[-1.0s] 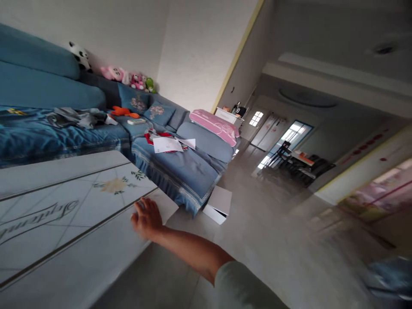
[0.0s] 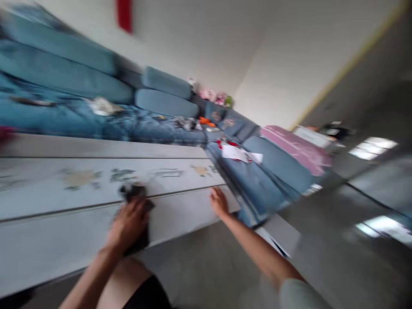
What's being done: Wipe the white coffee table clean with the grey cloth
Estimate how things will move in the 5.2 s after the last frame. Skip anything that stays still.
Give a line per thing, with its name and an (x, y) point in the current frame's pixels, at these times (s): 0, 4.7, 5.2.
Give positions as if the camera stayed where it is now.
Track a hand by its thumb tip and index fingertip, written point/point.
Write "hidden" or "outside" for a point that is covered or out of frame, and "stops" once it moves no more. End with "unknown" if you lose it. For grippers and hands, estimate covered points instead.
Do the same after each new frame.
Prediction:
dark grey cloth: hidden (160, 197) (13, 186)

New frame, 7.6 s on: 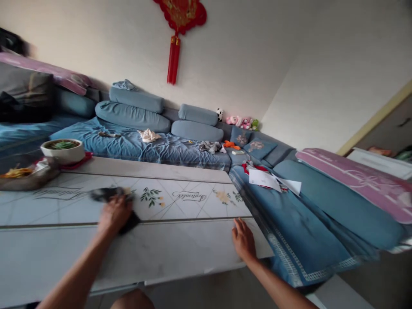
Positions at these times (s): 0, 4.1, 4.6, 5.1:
dark grey cloth: (116, 206) (226, 193) (174, 249) (117, 245)
left hand: (127, 205)/(124, 200) (233, 197)/(233, 193) (172, 255)/(183, 241) (145, 249)/(148, 231)

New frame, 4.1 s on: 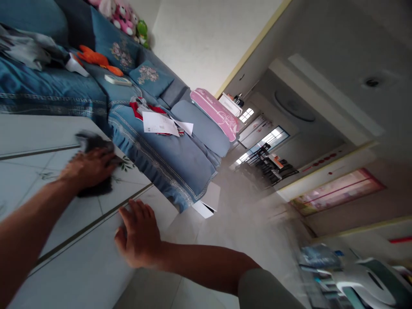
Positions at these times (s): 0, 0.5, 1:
dark grey cloth: (95, 161) outside hidden
right hand: (115, 230)/(119, 208) (124, 219)/(122, 203) (121, 219)/(115, 210)

